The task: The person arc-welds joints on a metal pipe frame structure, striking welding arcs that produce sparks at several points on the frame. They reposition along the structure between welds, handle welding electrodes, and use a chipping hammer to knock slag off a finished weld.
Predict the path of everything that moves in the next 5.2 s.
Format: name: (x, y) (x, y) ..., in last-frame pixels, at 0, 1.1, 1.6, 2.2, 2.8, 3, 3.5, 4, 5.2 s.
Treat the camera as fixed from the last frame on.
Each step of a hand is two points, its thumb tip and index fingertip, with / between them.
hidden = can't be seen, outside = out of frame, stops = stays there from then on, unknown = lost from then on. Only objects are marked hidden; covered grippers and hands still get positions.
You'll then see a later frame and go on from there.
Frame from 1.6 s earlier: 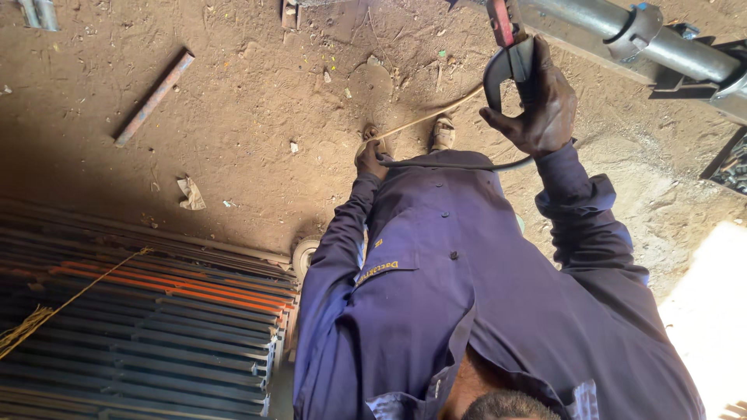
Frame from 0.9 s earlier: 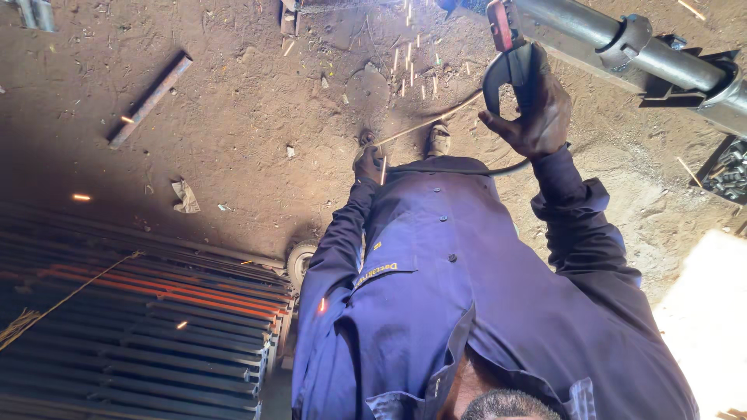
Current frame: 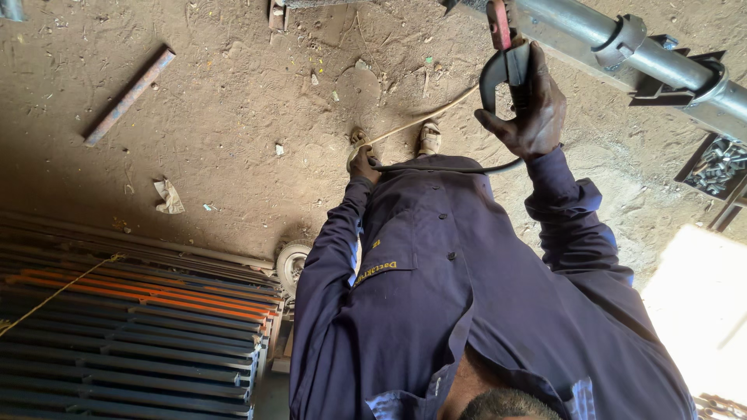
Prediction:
red and black welding electrode holder: (509, 58) (505, 63) (504, 53) (504, 48) (511, 50) (512, 50) (524, 57) (526, 56) (532, 142)
welding cable: (411, 124) (412, 129) (406, 136) (408, 135) (411, 136) (408, 137) (414, 135) (421, 126) (409, 108)
left hand: (380, 163)/(371, 142) (388, 168)/(372, 142) (389, 166)/(373, 141) (388, 166)/(372, 141) (388, 166)/(374, 138) (385, 169)/(374, 142) (385, 165)/(378, 141) (394, 153)/(385, 124) (349, 135)/(354, 109)
right hand: (477, 110)/(539, 46) (475, 114)/(535, 47) (473, 109)/(534, 38) (473, 107)/(533, 38) (478, 103)/(539, 37) (479, 102)/(541, 37) (485, 104)/(523, 60) (490, 100)/(533, 50) (502, 154)/(541, 142)

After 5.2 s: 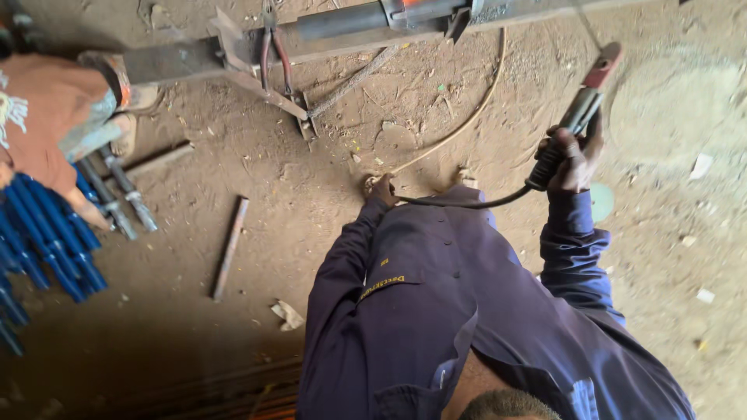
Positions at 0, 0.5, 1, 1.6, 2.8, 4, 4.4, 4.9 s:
red and black welding electrode holder: (581, 107) (552, 184) (556, 183) (560, 212) outside outside outside outside
welding cable: (441, 142) (431, 132) (430, 129) (477, 130) (746, 91) outside outside outside
red-handled pliers: (273, 42) (273, 42) (273, 42) (301, 68) outside outside outside outside
left hand: (401, 193)/(394, 170) (380, 53)/(365, 6) (356, 47)/(340, 16) (299, 107)/(286, 88) (685, 173)/(705, 174) unknown
right hand: (557, 134)/(591, 102) (515, 199)/(565, 183) (542, 209)/(554, 188) (510, 226)/(525, 214) outside/(737, 189) outside outside outside

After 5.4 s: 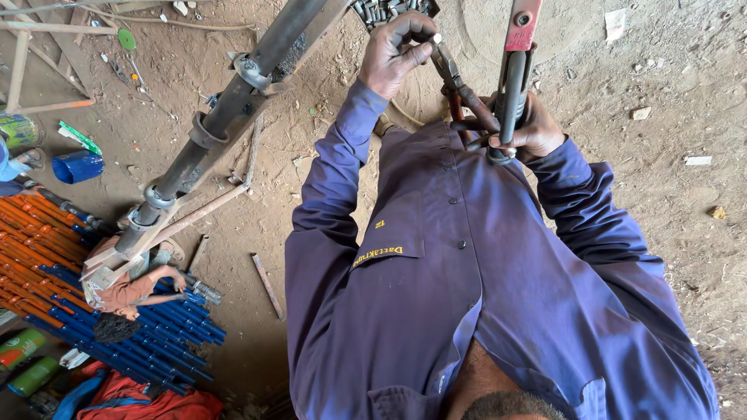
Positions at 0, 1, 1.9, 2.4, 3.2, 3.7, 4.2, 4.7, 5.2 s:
red and black welding electrode holder: (515, 72) (523, 76) (360, 130) (258, 223) (222, 227) (220, 257) (214, 261) (200, 264) (196, 266)
welding cable: (404, 114) (408, 122) (310, 171) (262, 245) (220, 211) (213, 231) (215, 235) (212, 240) (209, 245)
red-handled pliers: (456, 87) (461, 93) (339, 133) (272, 218) (144, 266) (149, 236) (151, 236) hidden hidden
small metal pin: (435, 40) (440, 52) (314, 109) (242, 200) hidden hidden hidden hidden hidden
left hand: (434, 47)/(433, 38) (437, 61)/(434, 52) (411, 176)/(347, 135) (318, 239)/(268, 218) (161, 286)/(123, 275) (149, 252)/(141, 243) (153, 247)/(149, 241) unknown
right hand: (493, 143)/(488, 115) (505, 141)/(494, 115) (375, 183)/(367, 161) (273, 241)/(280, 230) (237, 269)/(239, 226) (234, 287)/(224, 247) (228, 289)/(215, 250) (220, 291)/(199, 256) (216, 293)/(194, 259)

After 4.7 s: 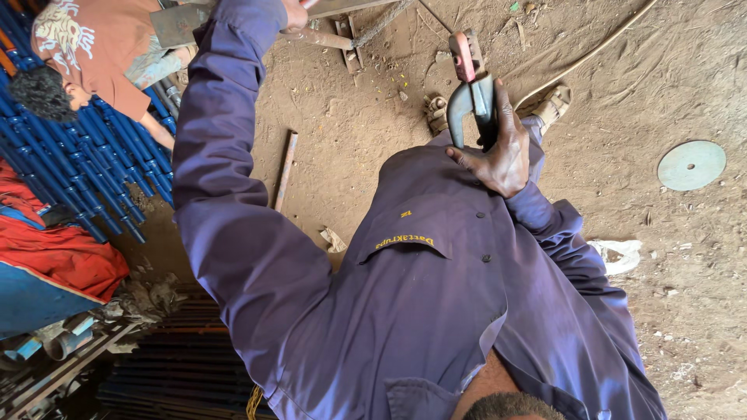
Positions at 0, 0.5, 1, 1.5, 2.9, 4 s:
red and black welding electrode holder: (474, 93) (470, 93) (460, 93) (455, 89) (449, 87) (447, 84)
right hand: (451, 153)/(502, 79) (447, 153)/(499, 78) (439, 151)/(489, 76) (432, 148)/(484, 73) (425, 145)/(479, 70) (425, 144)/(477, 68)

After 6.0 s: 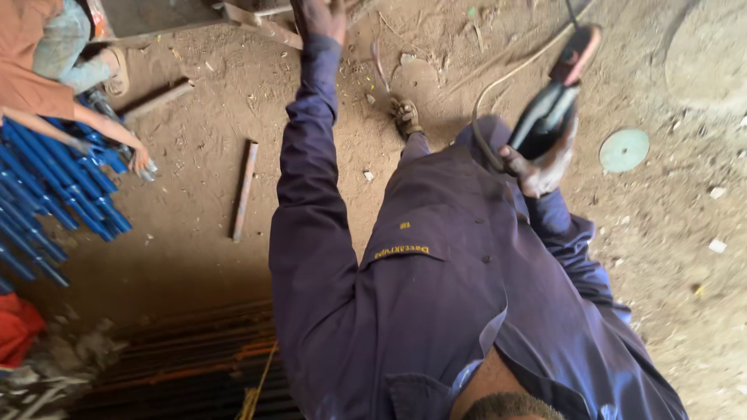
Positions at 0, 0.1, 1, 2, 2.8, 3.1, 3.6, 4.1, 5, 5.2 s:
red and black welding electrode holder: (553, 99) (557, 96) (413, 124) (356, 99) (357, 94) (355, 91) (357, 90) (357, 86) (365, 86) (364, 86)
welding cable: (502, 78) (497, 72) (464, 83) (388, 67) (387, 62) (386, 60) (390, 59) (391, 55) stops
right hand: (499, 148)/(576, 101) (509, 149)/(568, 103) (401, 155)/(427, 131) (345, 130)/(378, 108) (346, 124)/(375, 102) (344, 125)/(370, 101) (346, 123)/(375, 100) (345, 121)/(373, 97) (353, 120)/(381, 96) (353, 120)/(380, 97)

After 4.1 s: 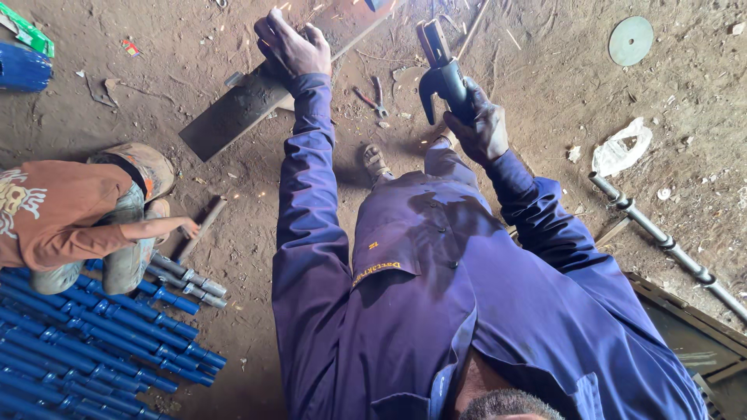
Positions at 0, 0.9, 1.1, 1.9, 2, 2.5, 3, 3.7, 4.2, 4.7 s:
red and black welding electrode holder: (446, 77) (452, 73) (452, 74) (451, 74) (449, 76) (449, 77) (446, 78) (453, 136) (469, 149) (493, 173)
welding cable: (473, 28) (478, 24) (477, 25) (475, 27) (473, 29) (474, 30) (471, 33) (467, 58) (455, 120) (464, 177)
left hand: (307, 26)/(277, 12) (312, 24)/(281, 8) (313, 24)/(284, 13) (310, 26)/(278, 12) (308, 27)/(277, 14) (308, 30)/(278, 17) (305, 33)/(277, 21) (303, 29)/(273, 16) (265, 39)/(219, 27) (194, 68)/(165, 50)
right hand: (447, 115)/(464, 79) (453, 111)/(471, 74) (454, 111)/(470, 76) (452, 111)/(470, 75) (451, 113)/(469, 77) (450, 113)/(469, 78) (447, 113)/(465, 77) (448, 164)/(465, 141) (460, 173)/(472, 165) (480, 184)/(484, 178)

